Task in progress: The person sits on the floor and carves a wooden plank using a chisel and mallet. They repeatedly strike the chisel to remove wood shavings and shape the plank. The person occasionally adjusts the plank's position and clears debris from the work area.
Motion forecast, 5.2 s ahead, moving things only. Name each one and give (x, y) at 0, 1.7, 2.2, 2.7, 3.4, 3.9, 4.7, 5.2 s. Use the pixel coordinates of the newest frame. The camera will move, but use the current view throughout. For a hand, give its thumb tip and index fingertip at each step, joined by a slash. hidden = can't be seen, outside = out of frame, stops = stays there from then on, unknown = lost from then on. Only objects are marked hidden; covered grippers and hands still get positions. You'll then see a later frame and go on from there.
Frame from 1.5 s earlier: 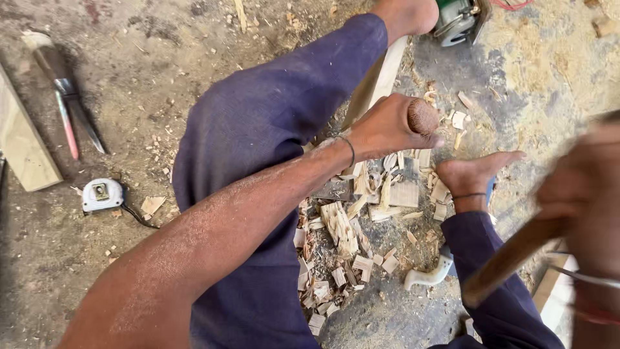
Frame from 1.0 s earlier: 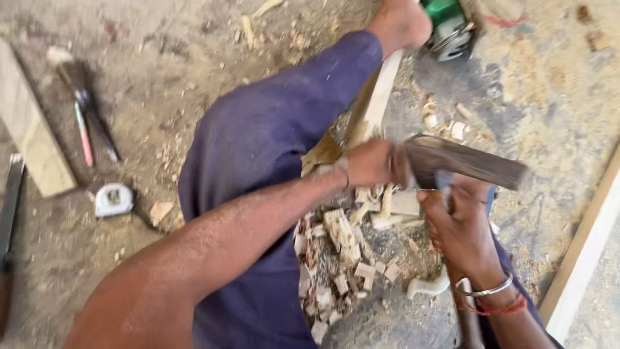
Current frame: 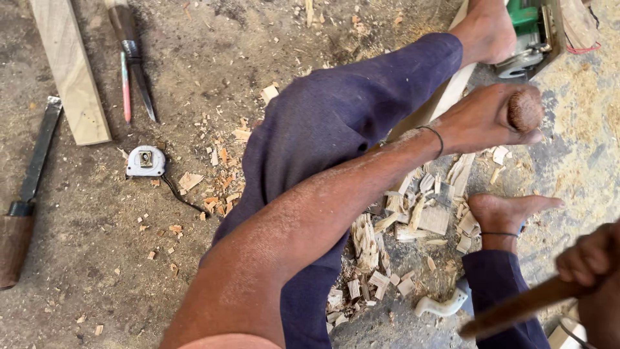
wooden-handled chisel: (521, 111) (429, 102) (432, 98) (538, 119) outside outside (510, 227) (419, 173)
wooden-handled iron hammer: (552, 291) outside outside hidden hidden hidden hidden hidden
long pale plank with notched end: (446, 95) (446, 95) (446, 95) (446, 95) (446, 95) (446, 95) (446, 95) (463, 65)
broad yellowish wood chunk: hidden hidden hidden (332, 140) (332, 140) (332, 140) (409, 17) outside
pale split wood chunk: hidden hidden hidden hidden hidden (320, 136) (379, 47) (378, 37)
left hand: (548, 144)/(543, 106) (456, 118)/(446, 109) (492, 10)/(466, 26) (564, 86)/(520, 72) outside (606, 191)/outside (391, 62)/(381, 17) (393, 204)/(386, 184)
right hand: (594, 229)/(579, 262) outside (593, 232)/(564, 220) outside/(579, 230) (605, 230)/(602, 213) (567, 223)/(547, 221) (478, 227)/(473, 233) (394, 182)/(401, 187)

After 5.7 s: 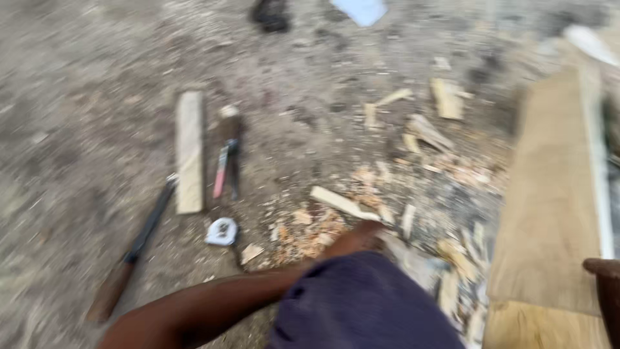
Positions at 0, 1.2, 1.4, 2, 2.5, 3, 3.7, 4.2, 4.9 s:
wooden-handled chisel: (606, 296) outside (583, 334) (433, 310) (430, 305) (458, 306) (454, 307) (495, 292) (570, 316)
long pale plank with notched end: (552, 194) outside (416, 285) (350, 282) (360, 282) (365, 276) (397, 286) (414, 302) (423, 296)
dark weathered flat wood piece: hidden hidden hidden (480, 306) (489, 315) outside outside stops
left hand: (390, 256)/(389, 226) (424, 283)/(419, 250) (380, 324)/(394, 302) (373, 316)/(348, 291) (361, 327)/(342, 299) (348, 329)/(338, 298) (338, 276)/(342, 243) (403, 321)/(396, 291) (373, 280)/(372, 238)
right hand: (469, 313)/(475, 317) outside outside (439, 344)/(440, 296) (431, 341)/(442, 280) (444, 330)/(485, 304) (427, 332)/(462, 313) (480, 301)/(493, 304) (594, 275)/(571, 265)

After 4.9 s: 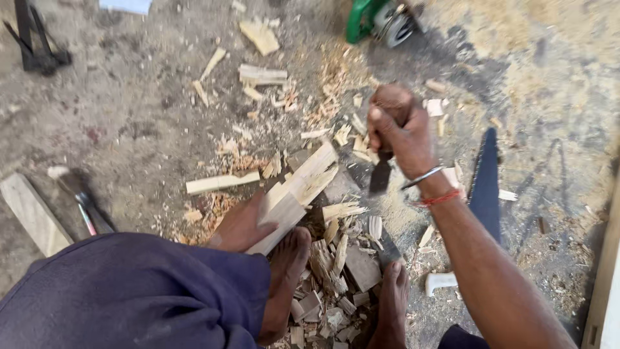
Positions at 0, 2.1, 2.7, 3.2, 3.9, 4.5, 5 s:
wooden-handled chisel: (386, 147) hidden (337, 160) (388, 125) (359, 137) (375, 111) (397, 97)
long pale plank with notched end: (281, 208) (137, 314) (263, 210) (183, 247) (197, 240) stops
left hand: (277, 221)/(262, 188) (233, 253)/(222, 239) (269, 216)/(257, 190) (281, 210)/(263, 184) (291, 212)/(273, 187) (300, 204)/(279, 185) (299, 204)/(277, 186)
right hand: (372, 107)/(372, 109) (320, 165)/(334, 139) (327, 177)/(339, 153) (400, 94)/(387, 94) (386, 106)/(364, 117) (425, 82)/(395, 104) (452, 71)/(412, 95)

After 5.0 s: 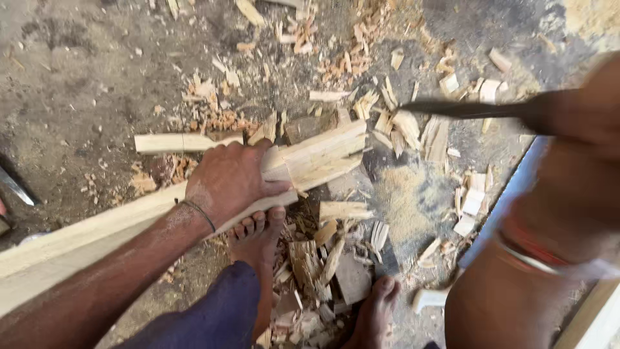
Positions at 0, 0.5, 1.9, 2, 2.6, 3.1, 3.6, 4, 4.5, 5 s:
wooden-handled chisel: (528, 111) (563, 105) (604, 88) (614, 76) (418, 122) (529, 120) (437, 126) (511, 124) (450, 124) (407, 134)
long pale plank with notched end: (140, 221) (138, 222) (134, 232) (136, 229) (135, 233) (137, 230) (139, 233) (134, 236) stops
right hand: outside/(562, 117) outside/(581, 138) unknown

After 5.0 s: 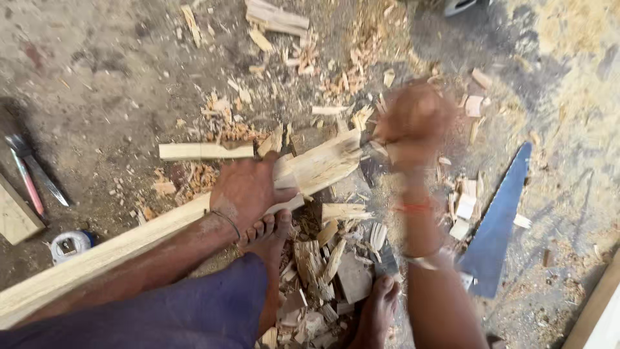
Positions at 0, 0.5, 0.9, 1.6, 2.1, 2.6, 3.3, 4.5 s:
wooden-handled chisel: (392, 128) (393, 133) (561, 88) (415, 120) (418, 114) (375, 152) (531, 101) (381, 138)
right hand: (498, 103)/(433, 99) (535, 82)/(448, 99) outside/(535, 109) (506, 60)/(447, 74) (502, 94)/(449, 77) (443, 105)/(400, 111) outside/(560, 115) (516, 118)/(435, 100)

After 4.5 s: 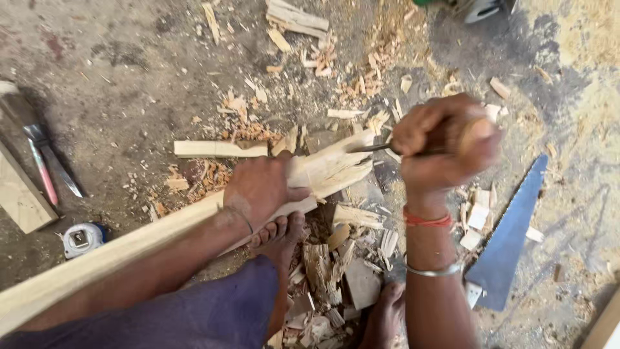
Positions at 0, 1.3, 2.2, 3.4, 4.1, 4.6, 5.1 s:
wooden-handled chisel: (407, 146) (582, 132) (405, 156) (435, 133) (425, 137) (466, 130) (478, 134)
long pale plank with notched end: (165, 231) (166, 234) (174, 230) (181, 226) (176, 232) stops
left hand: (310, 197)/(282, 168) (310, 200)/(285, 167) (310, 197)/(283, 172) (316, 192)/(300, 158) (317, 195)/(298, 165) (316, 194)/(298, 166) (317, 194)/(299, 158)
right hand: (553, 133)/(467, 111) outside/(579, 161) (463, 137)/(426, 135) (574, 123)/(481, 119) (549, 150)/(477, 148) (595, 142)/(524, 147) (572, 154)/(528, 170)

